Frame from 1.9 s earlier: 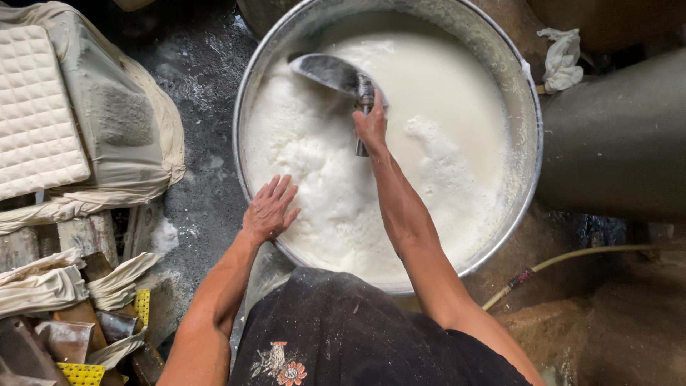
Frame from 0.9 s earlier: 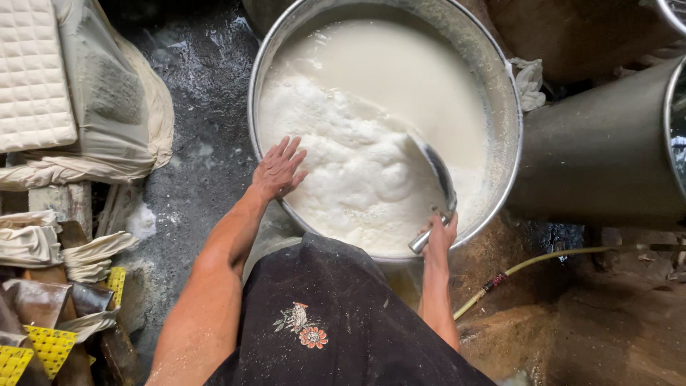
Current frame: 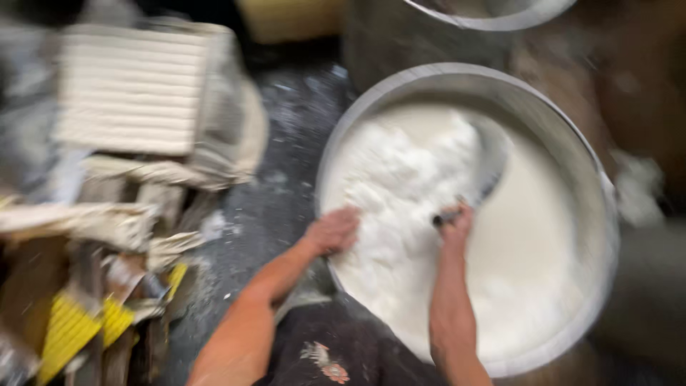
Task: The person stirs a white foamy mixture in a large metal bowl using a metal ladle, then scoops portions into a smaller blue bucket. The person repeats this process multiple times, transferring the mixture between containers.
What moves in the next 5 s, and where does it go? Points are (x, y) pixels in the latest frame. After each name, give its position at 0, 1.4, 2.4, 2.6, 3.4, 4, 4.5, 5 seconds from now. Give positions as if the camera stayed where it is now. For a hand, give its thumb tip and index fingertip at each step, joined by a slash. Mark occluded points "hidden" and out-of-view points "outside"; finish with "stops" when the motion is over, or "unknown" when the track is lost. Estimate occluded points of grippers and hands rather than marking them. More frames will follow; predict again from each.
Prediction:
metal scoop with tubular handle: (485, 169) (509, 239) (498, 129) (475, 111) (467, 207) (495, 234) (492, 144) (443, 124)
left hand: (354, 238)/(356, 218) (371, 199)/(372, 178) (388, 226)/(389, 207) (387, 227)/(388, 209) (376, 224)/(375, 206) (379, 225)/(379, 207) stops
right hand: (462, 196)/(460, 191) (490, 265)/(503, 260) (479, 157)/(482, 157) (466, 143)/(475, 138) (467, 236)/(491, 218) (470, 267)/(469, 271) (465, 180)/(466, 181) (443, 161)/(464, 143)

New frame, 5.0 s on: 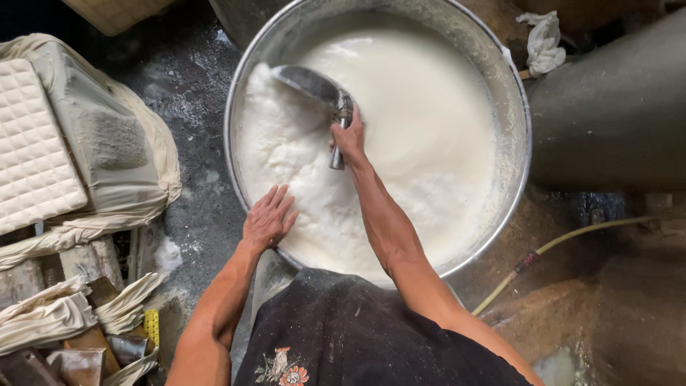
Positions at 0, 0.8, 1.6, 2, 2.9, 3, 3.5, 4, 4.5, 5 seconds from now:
metal scoop with tubular handle: (322, 90) (414, 193) (415, 122) (376, 59) (439, 150) (449, 158) (441, 181) (385, 138) (299, 102) (294, 191)
left hand: (295, 214)/(290, 199) (287, 213)/(284, 196) (292, 208)/(290, 190) (291, 208)/(288, 190) (288, 215)/(286, 196) (288, 214)/(287, 194) (297, 217)/(299, 197) (246, 193)/(255, 177) (179, 199)/(183, 189) (180, 200)/(180, 184)
right hand: (334, 129)/(352, 103) (414, 236)/(442, 213) (401, 165)/(401, 166) (379, 99)/(386, 87) (448, 179)/(464, 146) (453, 187)/(473, 159) (425, 216)/(455, 211) (367, 167)/(385, 165) (299, 141)/(326, 124) (307, 225)/(325, 200)

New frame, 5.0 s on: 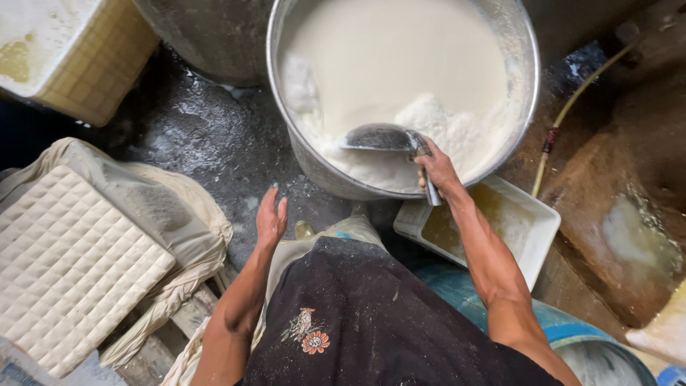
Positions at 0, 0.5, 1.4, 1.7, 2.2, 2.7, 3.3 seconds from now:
metal scoop with tubular handle: (390, 140) (443, 177) (612, 131) (527, 33) outside (373, 54) (455, 70)
left hand: (284, 199)/(275, 187) (340, 181)/(337, 163) (339, 190)/(336, 177) (349, 186)/(345, 174) (347, 190)/(345, 172) (345, 187)/(342, 172) (336, 188)/(332, 179)
right hand: (417, 161)/(419, 136) (472, 178)/(475, 166) (655, 152)/(670, 122) (555, 69)/(555, 57) (417, 18)/(418, 18) (396, 75)/(396, 39) (468, 100)/(483, 68)

